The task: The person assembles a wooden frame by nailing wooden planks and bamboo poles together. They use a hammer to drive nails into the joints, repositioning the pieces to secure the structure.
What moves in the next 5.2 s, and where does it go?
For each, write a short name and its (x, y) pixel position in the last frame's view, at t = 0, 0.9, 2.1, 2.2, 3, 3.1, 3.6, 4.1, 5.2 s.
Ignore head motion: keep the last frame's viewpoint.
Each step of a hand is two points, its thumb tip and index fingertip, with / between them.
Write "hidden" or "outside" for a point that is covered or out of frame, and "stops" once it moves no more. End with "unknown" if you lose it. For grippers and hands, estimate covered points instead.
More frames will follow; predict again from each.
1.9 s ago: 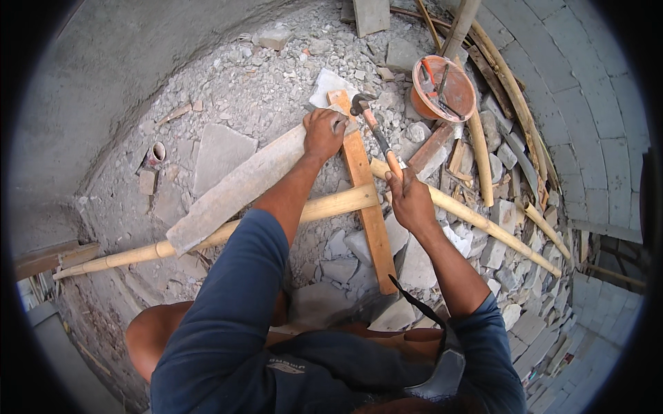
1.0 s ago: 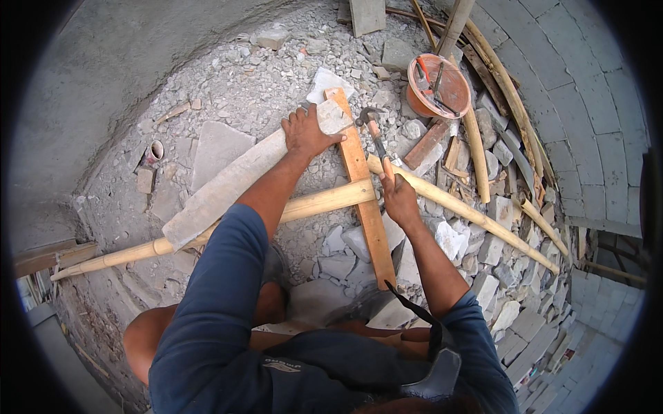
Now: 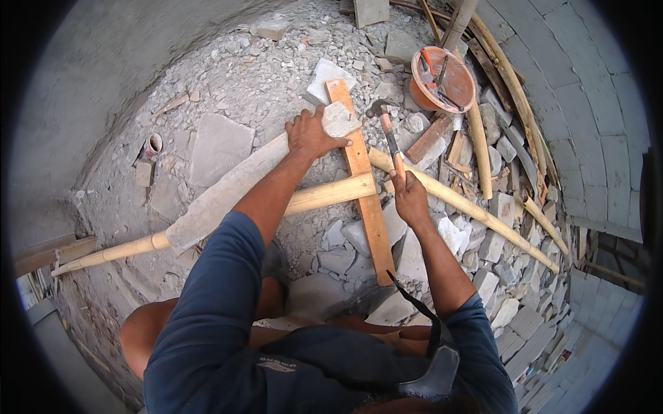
claw hammer with orange and black handle: (391, 138) (388, 135) (372, 121) (371, 118) (369, 122) (379, 112) (402, 96) (363, 110) (381, 140)
weathered pale wooden plank: (252, 173) (260, 168) (266, 172) (262, 172) (262, 169) (260, 169) (257, 167) (260, 164) (267, 151)
left hand: (348, 147)/(320, 108) (349, 126)/(313, 96) (349, 127)/(310, 105) (351, 127)/(312, 104) (354, 127)/(314, 102) (352, 126)/(310, 100) (349, 127)/(307, 103) (351, 127)/(307, 102) (344, 129)/(301, 106)
right hand: (393, 171)/(396, 182) (391, 169)/(392, 180) (389, 142)/(397, 148) (381, 155)/(392, 162) (380, 154)/(394, 161) (386, 147)/(396, 157) (386, 135)/(389, 148) (377, 139)/(387, 150) (456, 89)/(455, 88)

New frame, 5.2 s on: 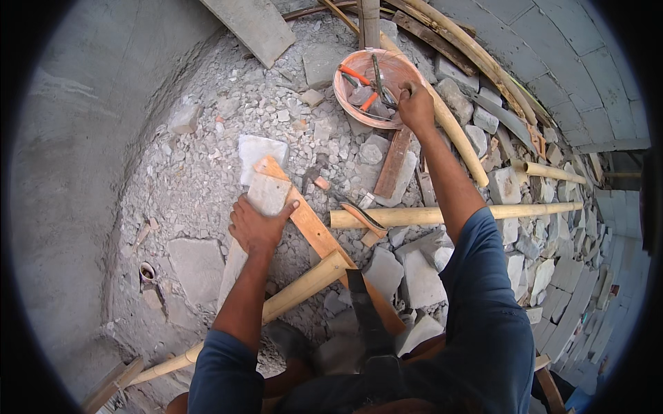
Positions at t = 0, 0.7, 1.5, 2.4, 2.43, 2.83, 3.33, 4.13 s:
claw hammer with orange and black handle: (342, 199) (342, 199) (342, 199) (357, 191) (353, 189) (350, 179) (286, 254) (238, 332)
weathered pale wooden plank: (239, 252) (243, 264) (237, 271) (230, 315) (230, 315) (244, 280) (229, 280) (228, 279)
small metal nails: hidden hidden (352, 189) (182, 358) (186, 358) (214, 357) (192, 351) (191, 347)
left hand: (296, 207)/(245, 199) (297, 207)/(245, 199) (290, 201)/(247, 185) (186, 354)/(187, 352) (190, 354)/(191, 353) (209, 360)/(213, 357) (188, 346)/(192, 345) (185, 342)/(187, 342)
right hand: (401, 90)/(401, 88) (380, 84)/(374, 85) (346, 185)/(342, 184) (376, 201)/(381, 183) (373, 201)/(378, 183) (364, 187)/(373, 182) (316, 280)/(328, 274) (263, 344)/(272, 332)

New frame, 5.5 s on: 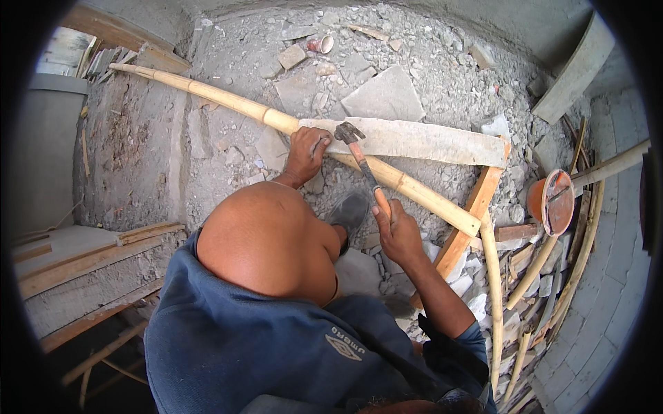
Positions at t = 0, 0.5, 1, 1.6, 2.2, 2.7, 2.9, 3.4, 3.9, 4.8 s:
claw hammer with orange and black handle: (366, 169) (362, 162) (366, 156) (385, 175) (464, 222) (470, 224) (366, 146) (367, 137) (356, 175) (472, 327)
small metal nails: (319, 143) (321, 148) (319, 146) (304, 121) hidden hidden hidden hidden hidden hidden
left hand: (327, 141)/(328, 138) (327, 143)/(328, 139) (327, 143)/(327, 139) (314, 118)/(315, 115) (324, 116)/(307, 126) (323, 116)/(308, 125) (322, 117)/(308, 125) (322, 117)/(306, 125) (312, 115)/(306, 113) unknown
right hand: (375, 210)/(385, 208) (372, 199)/(383, 202) (369, 198)/(379, 200) (387, 212)/(392, 219) (394, 213)/(393, 216) (403, 215)/(402, 215) (371, 190)/(379, 200) (372, 186)/(377, 199) (370, 216)/(377, 220) (462, 350)/(462, 355)

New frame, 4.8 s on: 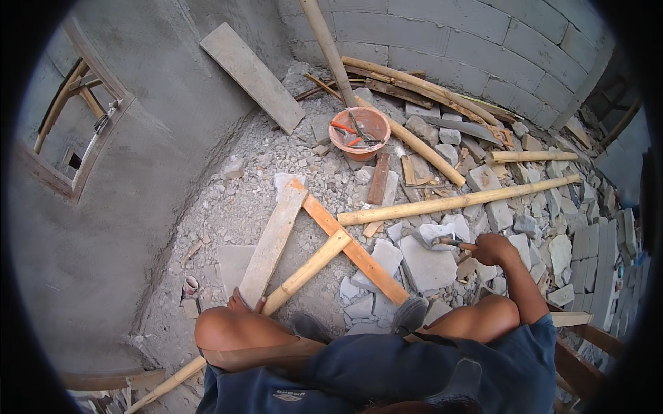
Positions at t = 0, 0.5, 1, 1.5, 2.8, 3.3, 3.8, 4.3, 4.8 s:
claw hammer with orange and black handle: (452, 242) (431, 234) (381, 193) hidden hidden hidden hidden hidden (358, 202)
wide grey wooden board: (252, 76) (252, 76) (252, 76) (252, 76) (258, 73) (237, 92) (187, 198) (254, 284) (291, 289)
narrow grey wooden slat: hidden hidden hidden hidden hidden hidden hidden (266, 269) (293, 263)
right hand: (473, 255)/(482, 252) (452, 238)/(453, 231) (391, 196)/(393, 192) (338, 187)/(339, 184) (337, 195)/(337, 196) (336, 188)/(336, 187) (350, 207)/(350, 194) (327, 240)/(316, 217) (383, 223)/(379, 231)

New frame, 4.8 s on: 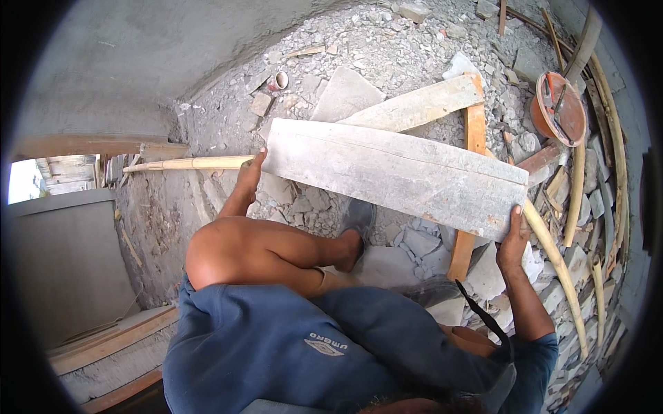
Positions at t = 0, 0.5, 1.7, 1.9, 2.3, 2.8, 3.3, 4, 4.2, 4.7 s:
wide grey wooden board: (394, 178) (372, 200) (469, 71) (442, 59) outside (478, 6) stops
narrow grey wooden slat: (414, 151) (404, 178) (538, 38) (579, 128) (584, 147) (422, 190) (392, 209) (383, 214) (385, 214) (372, 206)
left hand: (263, 149)/(249, 162) (246, 150)/(258, 151) (469, 41)/(470, 65) (434, 17)/(436, 45) outside (364, 91)/(376, 62) (300, 159)/(300, 138) (268, 145)/(258, 132) (270, 145)/(261, 133) (290, 131)/(283, 110)
right hand: (518, 207)/(505, 205) (477, 233)/(494, 233) (542, 114)/(508, 126) (584, 152)/(564, 162) (560, 171)/(577, 174) (452, 235)/(468, 204) (409, 234)/(418, 206) (462, 258)/(461, 258) (465, 256)/(465, 258) (491, 242)/(492, 247)

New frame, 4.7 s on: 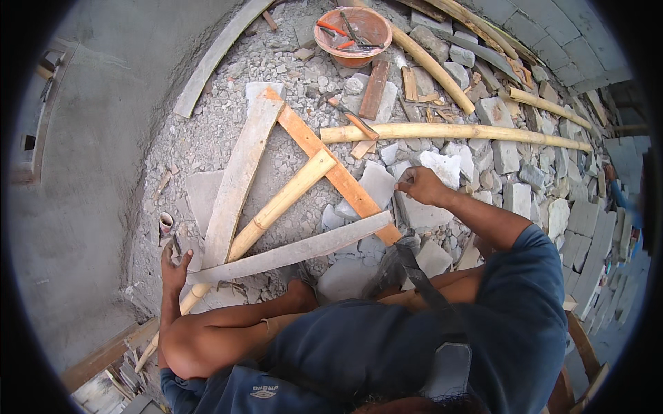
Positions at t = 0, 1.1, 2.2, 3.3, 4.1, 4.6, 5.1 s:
claw hammer with orange and black handle: (349, 115) (349, 115) (349, 115) (349, 115) (349, 115) (346, 110) (403, 115)
small metal nail: hidden hidden hidden hidden (358, 155) (359, 188) (359, 218)
left hand: (192, 251)/(177, 240) (320, 167)/(304, 184) (322, 169)/(306, 184) (322, 168)/(306, 183) (356, 172)/(357, 158) (352, 218)/(344, 220) (360, 217)/(359, 212)
right hand: (399, 188)/(405, 190) (374, 48)/(377, 46) (376, 47)/(381, 46) (376, 41)/(384, 40) (359, 152)/(364, 164) (350, 126)/(359, 114) (413, 142)/(426, 144)

